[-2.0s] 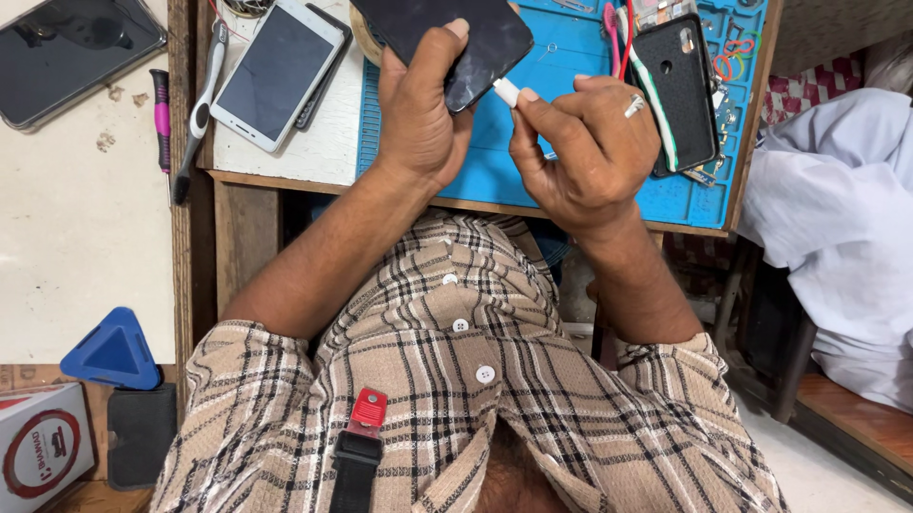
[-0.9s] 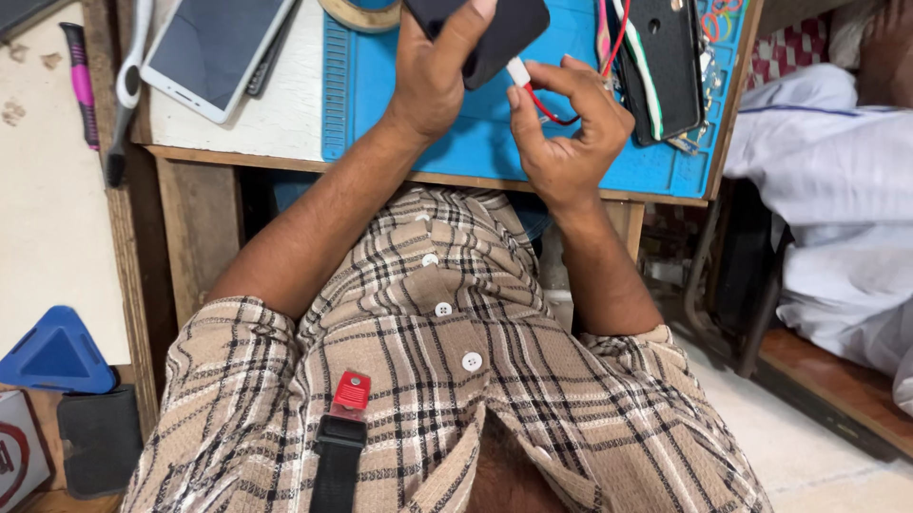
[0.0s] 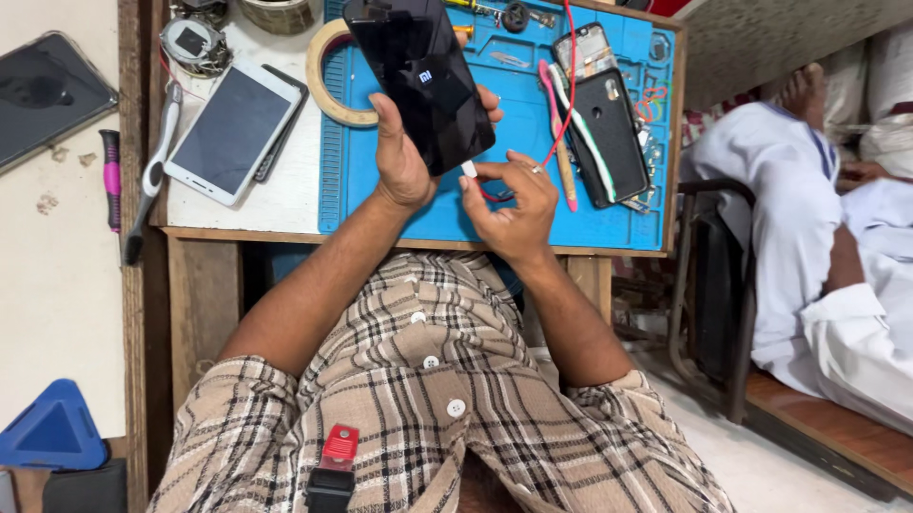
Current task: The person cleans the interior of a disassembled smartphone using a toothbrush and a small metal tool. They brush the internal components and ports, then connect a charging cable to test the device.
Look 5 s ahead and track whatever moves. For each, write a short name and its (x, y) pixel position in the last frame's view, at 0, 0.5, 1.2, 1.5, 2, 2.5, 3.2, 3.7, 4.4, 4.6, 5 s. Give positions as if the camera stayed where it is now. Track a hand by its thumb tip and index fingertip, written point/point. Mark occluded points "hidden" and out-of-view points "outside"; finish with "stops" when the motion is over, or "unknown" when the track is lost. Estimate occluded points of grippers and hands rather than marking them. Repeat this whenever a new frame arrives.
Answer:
black smartphone: (421, 77) (419, 74) (417, 75) (426, 80) (430, 83) (440, 99) (429, 75) (425, 73) (429, 77) (438, 92) (443, 106)
red charging cable with white plug: (539, 168) (544, 160) (544, 155) (543, 155) (537, 154) (530, 157) (538, 150) (544, 151) stops
left hand: (366, 96)/(468, 63) (371, 103)/(468, 77) (370, 109)/(460, 59) (354, 104)/(469, 48) (363, 71)/(478, 57) (377, 78)/(476, 86) (361, 63)/(475, 47) (358, 66)/(469, 45) (363, 67)/(473, 51) (371, 73)/(474, 79) (373, 81)/(471, 82)
right hand: (467, 175)/(475, 168) (465, 180)/(472, 171) (464, 184)/(470, 175) (472, 177)/(471, 176) (463, 175)/(459, 180) (466, 168)/(463, 175) (479, 164)/(476, 164) (453, 188)/(473, 176) (459, 176)/(474, 178) stops

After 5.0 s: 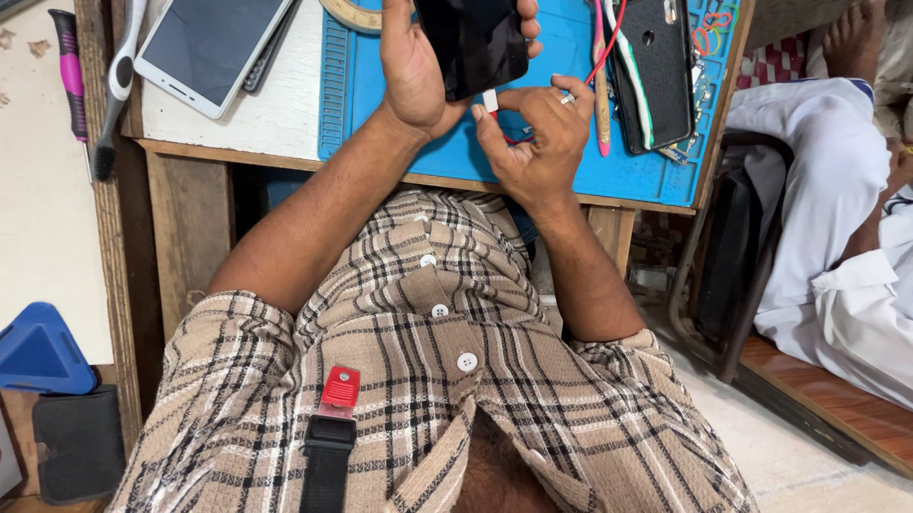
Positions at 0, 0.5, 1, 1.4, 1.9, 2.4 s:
black smartphone: (471, 21) (469, 17) (474, 37) (477, 30) outside (515, 45)
red charging cable with white plug: (589, 78) (533, 135) (538, 133) stops
left hand: outside outside outside/(499, 11) outside/(511, 2) outside (499, 9)/(549, 20)
right hand: (480, 108)/(496, 110) (476, 123)/(504, 109) (489, 112)/(510, 103) (479, 113)/(509, 101) (517, 121)/(517, 106) (591, 9)/outside

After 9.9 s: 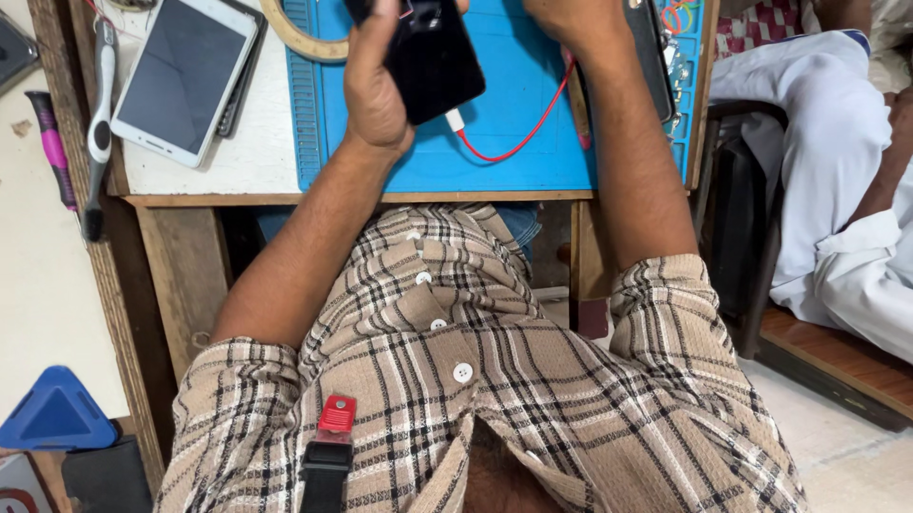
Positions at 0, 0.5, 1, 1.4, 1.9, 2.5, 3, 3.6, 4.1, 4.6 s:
black smartphone: (421, 36) (468, 47) (476, 49) (453, 18) stops
left hand: (376, 5)/outside (461, 36)/(465, 5) (468, 47)/(467, 2) (465, 39)/outside (463, 37)/outside (462, 36)/outside (465, 38)/outside (467, 40)/outside stops

